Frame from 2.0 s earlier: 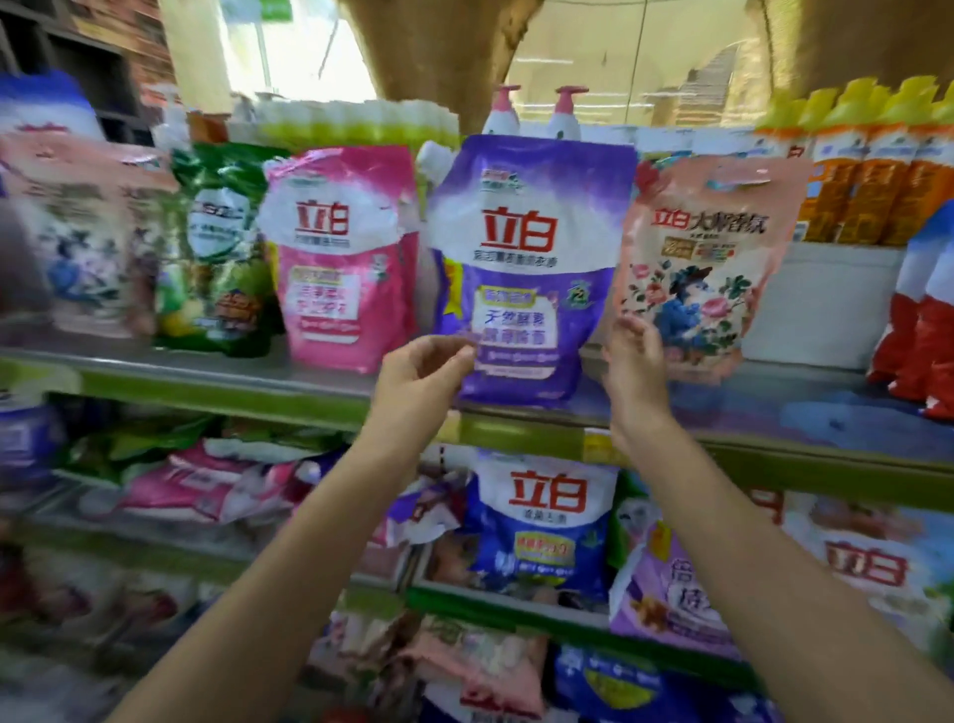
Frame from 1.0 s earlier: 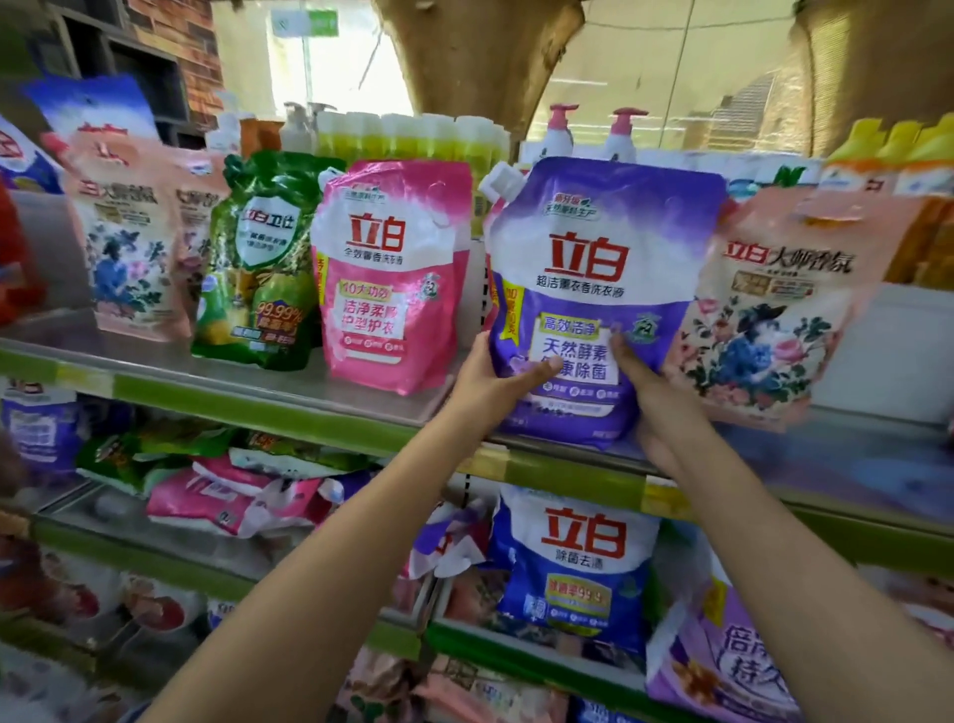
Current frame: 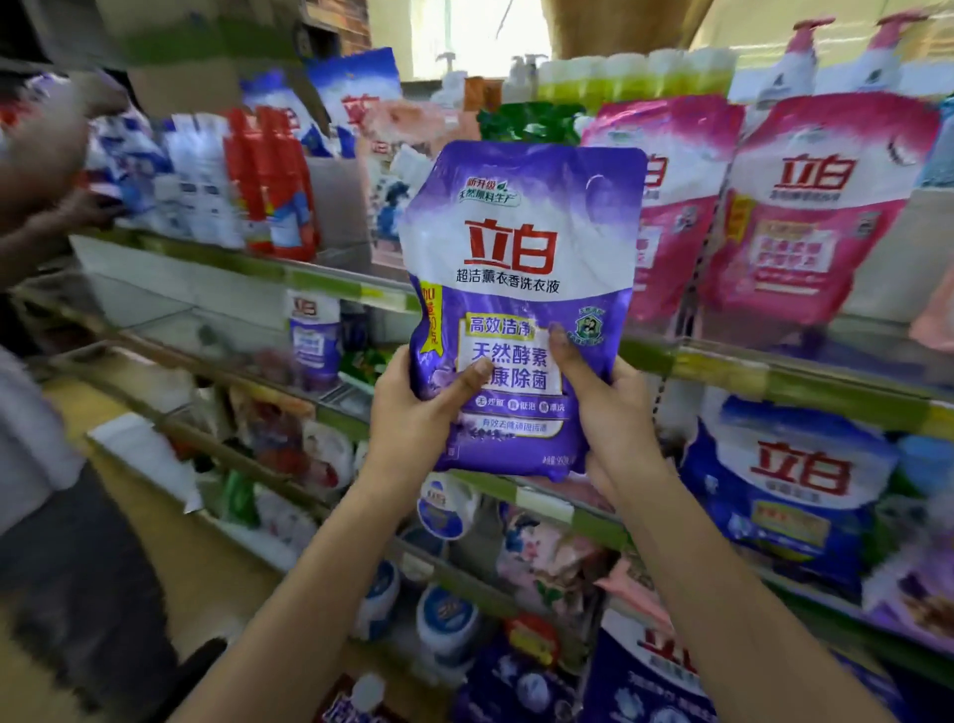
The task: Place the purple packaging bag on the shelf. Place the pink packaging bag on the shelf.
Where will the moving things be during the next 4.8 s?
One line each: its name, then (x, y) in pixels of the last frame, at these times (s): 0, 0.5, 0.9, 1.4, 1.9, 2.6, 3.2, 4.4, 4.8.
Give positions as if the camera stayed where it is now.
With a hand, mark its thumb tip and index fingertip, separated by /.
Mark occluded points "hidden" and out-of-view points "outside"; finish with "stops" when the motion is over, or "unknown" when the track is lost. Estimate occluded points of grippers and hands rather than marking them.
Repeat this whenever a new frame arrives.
purple detergent pouch: (514, 306) (382, 393) (305, 410) (291, 379) (296, 320) (293, 328) (303, 344) stops
bright pink detergent pouch: (671, 209) (671, 209) (671, 209) (671, 209) (671, 209) (671, 209) (671, 209) (671, 209) (639, 205)
left hand: (485, 365)/(463, 351) (360, 445)/(342, 429) (286, 445)/(279, 435) (278, 404)/(278, 399) (281, 346)/(282, 342) (285, 362)/(280, 347) (327, 368)/(327, 363) (563, 241)/(550, 237) (618, 224)/(593, 230)
right hand: (547, 337)/(542, 340) (420, 410)/(427, 411) (332, 423)/(343, 424) (305, 389)/(312, 395) (307, 336)/(310, 338) (300, 348)/(306, 346) (353, 373)/(364, 367) (675, 251)/(713, 243) (643, 229)/(657, 239)

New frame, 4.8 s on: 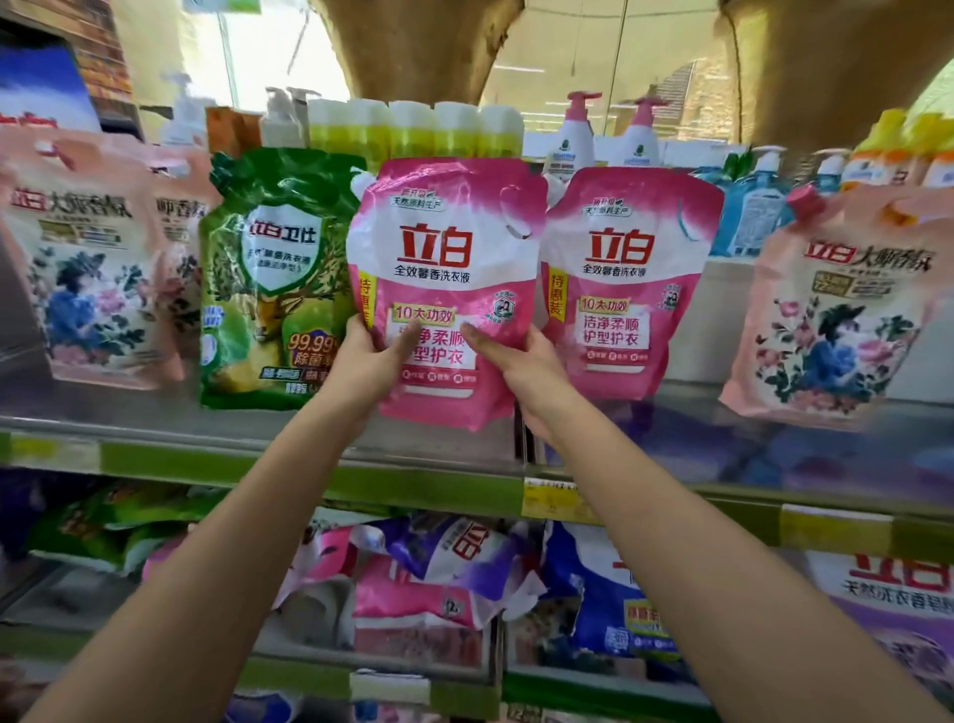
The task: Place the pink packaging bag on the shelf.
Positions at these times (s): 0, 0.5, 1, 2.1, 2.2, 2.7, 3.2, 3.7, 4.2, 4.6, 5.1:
bright pink detergent pouch: (444, 291) (543, 302) (592, 304) (570, 298) (570, 298) (570, 298) (570, 298) (570, 298) (627, 308) (640, 308) (895, 323)
pale pink floral detergent pouch: (838, 306) (838, 306) (838, 306) (833, 308) (844, 309) (825, 214) (438, 261) (407, 295) (397, 323) stops
left hand: (422, 316)/(393, 319) (547, 341)/(497, 319) (624, 342)/(557, 305) (814, 338)/(769, 329) (823, 341)/(776, 327) (818, 254)/(751, 227) (391, 296)/(355, 273) (365, 331)/(304, 299) (614, 322)/(533, 304) (619, 336)/(602, 311) (856, 356)/(828, 344)
right hand: (453, 328)/(473, 328) (587, 344)/(594, 335) (657, 350)/(649, 336) (854, 341)/(838, 335) (860, 341)/(858, 338) (867, 261)/(850, 259) (450, 295)/(469, 302) (417, 327)/(443, 317) (673, 308)/(739, 312) (706, 319)/(672, 329) outside/(919, 350)

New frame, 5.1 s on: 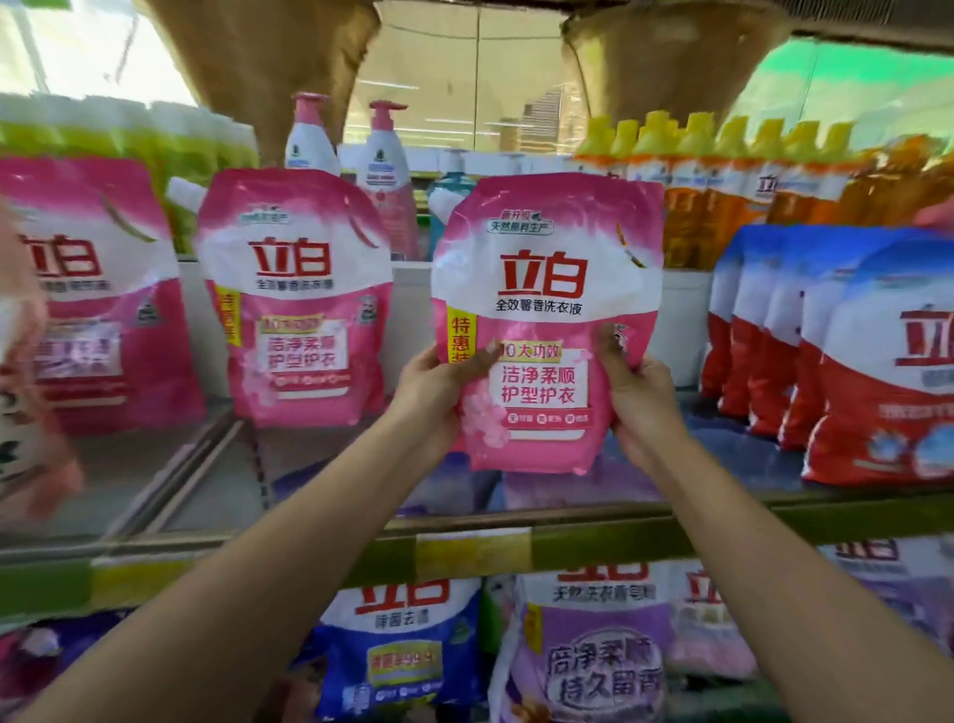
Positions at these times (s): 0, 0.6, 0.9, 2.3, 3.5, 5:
bright pink detergent pouch: (544, 321) (625, 306) (626, 306) (577, 297) stops
bright pink detergent pouch: (295, 298) (295, 298) (295, 298) (345, 313) (688, 327) hidden
bright pink detergent pouch: (89, 295) (89, 295) (89, 295) (89, 295) (89, 295) (162, 297)
left hand: (505, 358)/(498, 346) (607, 326)/(589, 322) (605, 324)/(587, 320) (296, 328)/(303, 323) (574, 340)/(543, 341) (150, 342)/(65, 363)
right hand: (594, 331)/(572, 345) (663, 307)/(650, 326) (662, 300)/(668, 314) (386, 337)/(382, 337) (714, 356)/(770, 313) (223, 329)/(219, 327)

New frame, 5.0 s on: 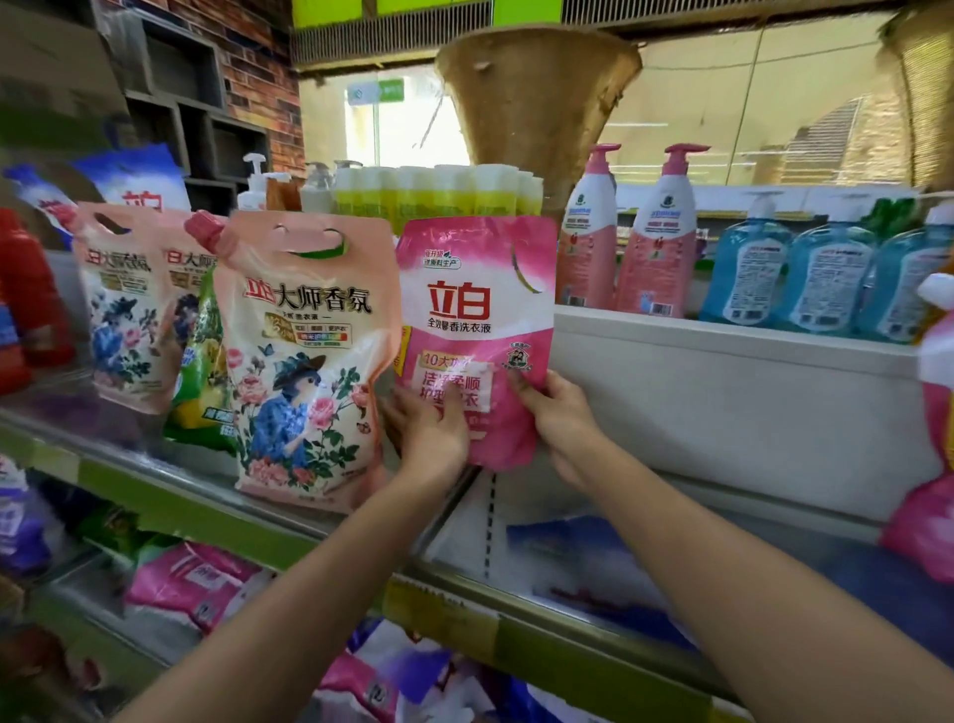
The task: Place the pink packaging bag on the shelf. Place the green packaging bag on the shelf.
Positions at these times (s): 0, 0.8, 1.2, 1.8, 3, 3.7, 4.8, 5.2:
bright pink detergent pouch: (470, 340) (622, 377) (742, 390) (774, 386) stops
pale pink floral detergent pouch: (306, 358) (306, 358) (306, 358) (306, 358) (332, 358) (354, 361) (422, 331) (386, 326)
green deer-print detergent pouch: (201, 373) (201, 373) (201, 373) (201, 373) (201, 373) (201, 373) (201, 373) (220, 331)
left hand: (449, 376)/(387, 381) (598, 399)/(588, 406) (714, 411)/(692, 414) (749, 397)/(727, 405) (281, 415)/(212, 375) (317, 424)/(274, 378) (419, 371)/(380, 329) (219, 320)/(195, 309)
right hand: (505, 372)/(501, 370) (678, 398)/(666, 397) (802, 414)/(788, 405) (848, 398)/(843, 398) (309, 401)/(367, 386) (339, 409)/(370, 395) (439, 364)/(490, 369) (283, 352)/(316, 357)

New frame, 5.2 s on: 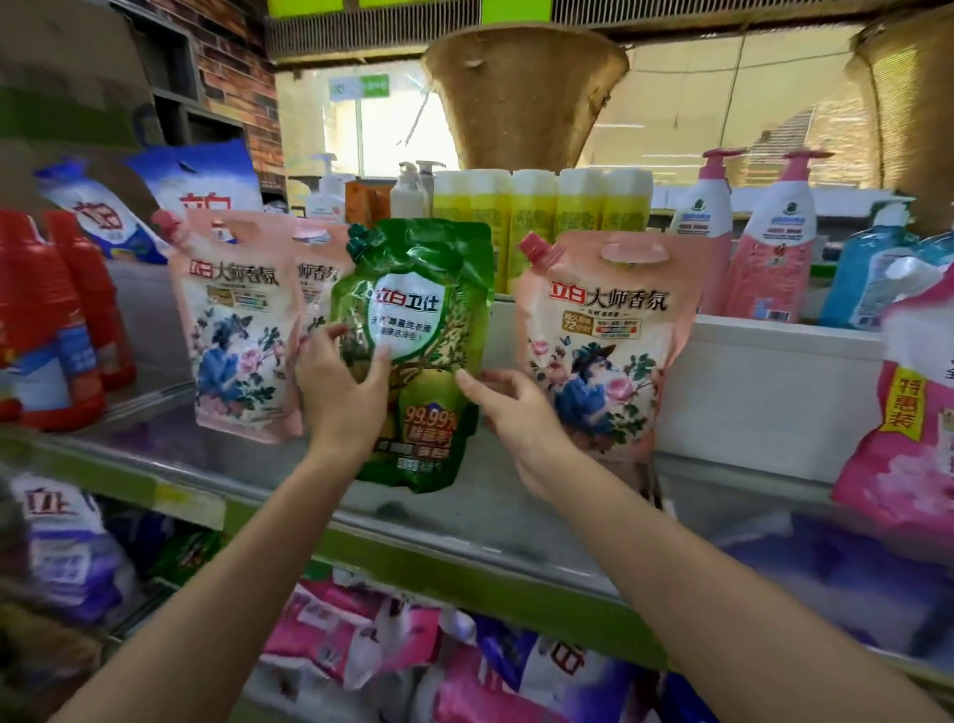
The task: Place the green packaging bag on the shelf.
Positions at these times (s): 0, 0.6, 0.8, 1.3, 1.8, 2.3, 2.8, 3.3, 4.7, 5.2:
green deer-print detergent pouch: (414, 355) (399, 356) (478, 353) (777, 397) (774, 379) (763, 372) (695, 359) stops
green deer-print detergent pouch: hidden hidden (395, 325) (395, 325) (395, 325) (395, 325) (395, 325) (414, 329) (741, 397) (806, 400)
left hand: (386, 340)/(351, 329) (359, 375)/(356, 375) (431, 384)/(420, 374) (717, 426)/(683, 390) (735, 391)/(696, 362) (742, 374)/(689, 345) (704, 358)/(679, 343) (392, 348)/(359, 345) (736, 472)/(642, 383) (809, 470)/(706, 390)
right hand: (457, 374)/(472, 376) (431, 399)/(447, 375) (516, 411)/(527, 379) (815, 450)/(817, 411) (806, 411)/(817, 378) (793, 390)/(800, 397) (829, 377)/(879, 390) (475, 370)/(493, 364) (796, 476)/(802, 426) (870, 483)/(901, 424)

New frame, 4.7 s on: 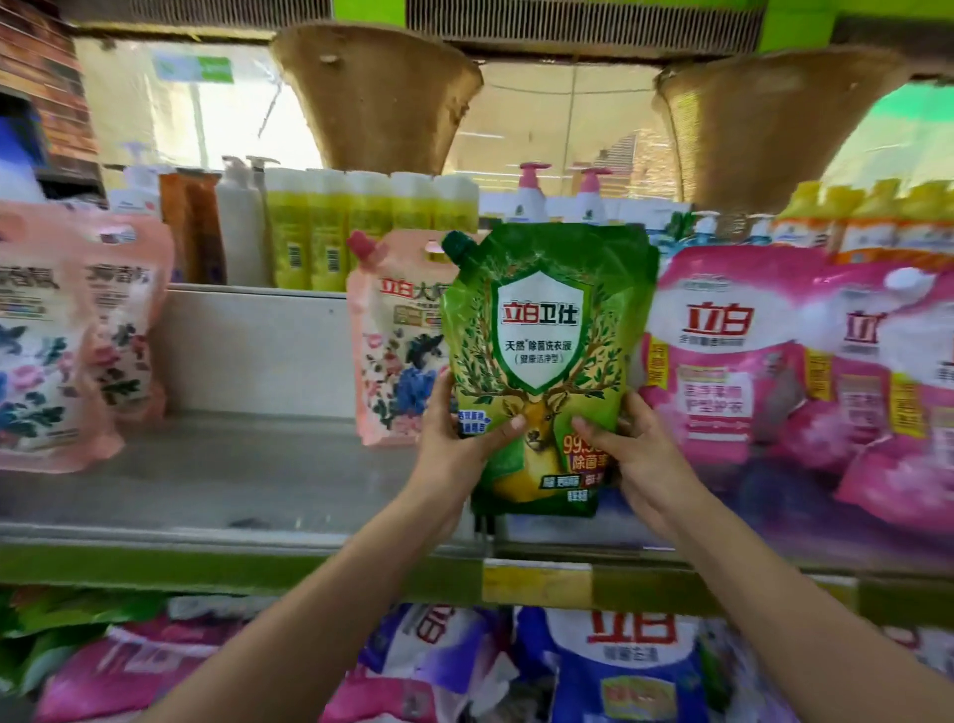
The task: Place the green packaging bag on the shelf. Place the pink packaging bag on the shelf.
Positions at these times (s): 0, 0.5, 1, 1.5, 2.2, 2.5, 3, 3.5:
pale pink floral detergent pouch: (400, 337) (400, 337) (400, 337) (408, 337) (247, 324) (244, 325) (240, 321) (152, 356)
green deer-print detergent pouch: (544, 368) (591, 366) stops
left hand: (526, 426)/(460, 363) (582, 418)/(516, 365) (405, 363)/(340, 356) (395, 377)/(384, 360) (227, 357)/(223, 350) (234, 364)/(210, 337) (246, 382)/(205, 354) (171, 454)/(172, 436)
right hand: (572, 424)/(580, 385) (625, 423)/(644, 376) (454, 394)/(463, 358) (434, 360)/(462, 358) (301, 317)/(301, 328) (300, 312)/(296, 335) (293, 319)/(295, 341) (264, 428)/(254, 420)

